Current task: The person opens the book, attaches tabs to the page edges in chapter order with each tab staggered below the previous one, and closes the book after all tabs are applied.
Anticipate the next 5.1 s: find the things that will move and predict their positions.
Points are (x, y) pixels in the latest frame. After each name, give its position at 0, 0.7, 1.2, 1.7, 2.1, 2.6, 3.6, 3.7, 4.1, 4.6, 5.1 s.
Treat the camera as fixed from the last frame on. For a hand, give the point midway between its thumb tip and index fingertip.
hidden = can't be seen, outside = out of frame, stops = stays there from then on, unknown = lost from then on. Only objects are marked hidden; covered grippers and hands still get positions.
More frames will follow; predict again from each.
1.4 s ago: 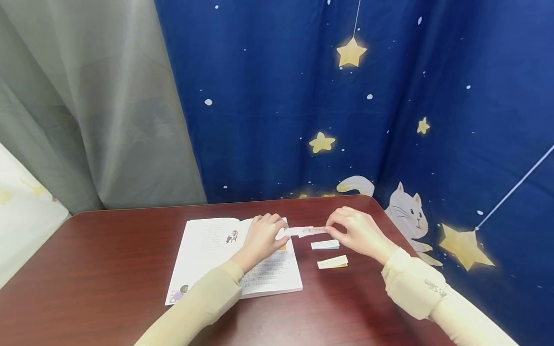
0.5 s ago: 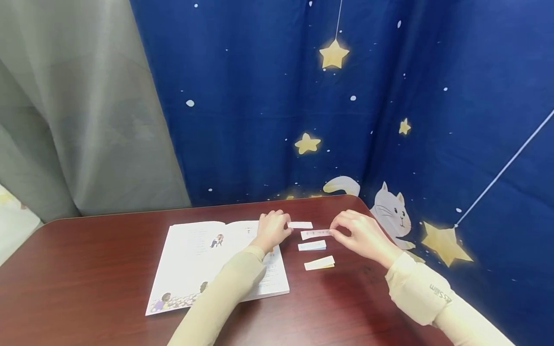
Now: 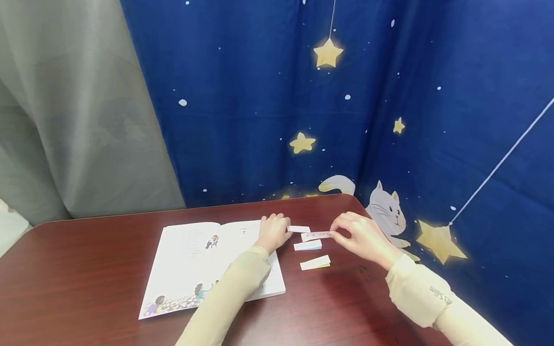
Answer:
single pink sticky tab: (318, 235) (320, 236) (320, 238) (317, 238) (306, 239) (290, 239) (280, 229) stops
left hand: (284, 232) (287, 235) (287, 237) (287, 234) (277, 229) (249, 232) (249, 228) (250, 229) (253, 230) (257, 236) (260, 238)
right hand: (326, 235) (328, 236) (328, 238) (324, 238) (314, 238) (298, 237) (285, 227) stops

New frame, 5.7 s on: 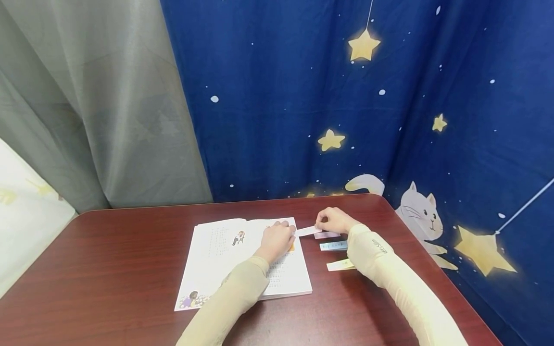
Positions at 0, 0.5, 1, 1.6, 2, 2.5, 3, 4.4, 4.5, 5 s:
left hand: (289, 235) (289, 237) (289, 243) (289, 243) (289, 243) (289, 243) (288, 242) (270, 265) (270, 268) (267, 283)
right hand: (313, 228) (312, 229) (312, 231) (313, 231) (314, 232) (314, 232) (317, 230) (318, 244) (318, 246) (311, 264)

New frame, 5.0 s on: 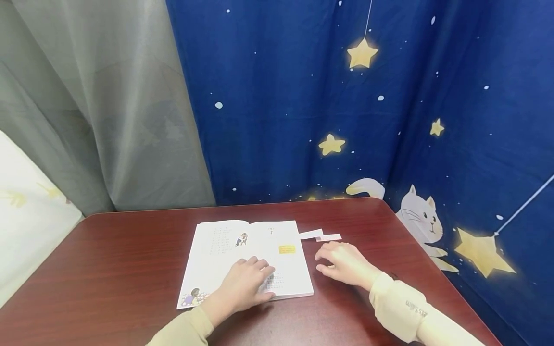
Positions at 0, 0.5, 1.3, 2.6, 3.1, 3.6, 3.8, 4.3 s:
single pink sticky tab: (311, 234) (311, 234) (311, 234) (309, 238) (304, 243) (292, 220) (271, 207) (189, 239)
left hand: (268, 283) (266, 292) (262, 291) (257, 285) (253, 280) (241, 274) (232, 268) (221, 266)
right hand: (312, 265) (306, 281) (303, 289) stops

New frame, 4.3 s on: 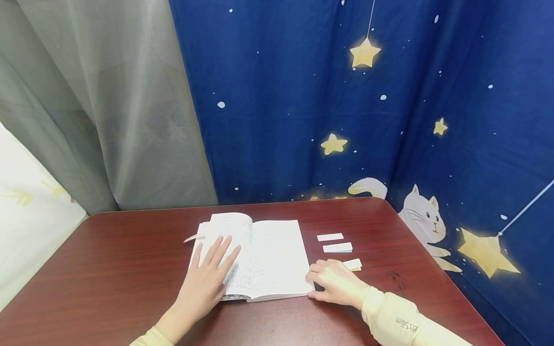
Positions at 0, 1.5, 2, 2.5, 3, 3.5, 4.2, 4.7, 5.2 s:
left hand: (223, 265) (257, 289) (255, 289) (254, 287) (254, 289) (255, 289) (256, 282) (248, 277) (243, 276)

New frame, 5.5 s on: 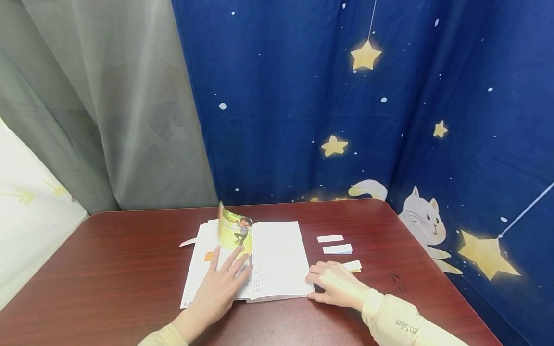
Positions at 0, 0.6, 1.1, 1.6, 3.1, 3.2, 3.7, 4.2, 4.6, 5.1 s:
left hand: (237, 277) (249, 289) (257, 291) (257, 290) (252, 288) (253, 289) (252, 281) (242, 272) (232, 269) (220, 272)

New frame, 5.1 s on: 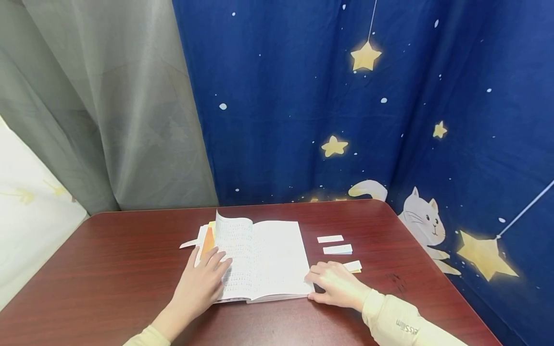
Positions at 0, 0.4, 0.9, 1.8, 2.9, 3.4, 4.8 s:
left hand: (220, 271) (216, 280) (252, 280) (265, 282) (253, 275) (243, 267) (231, 281)

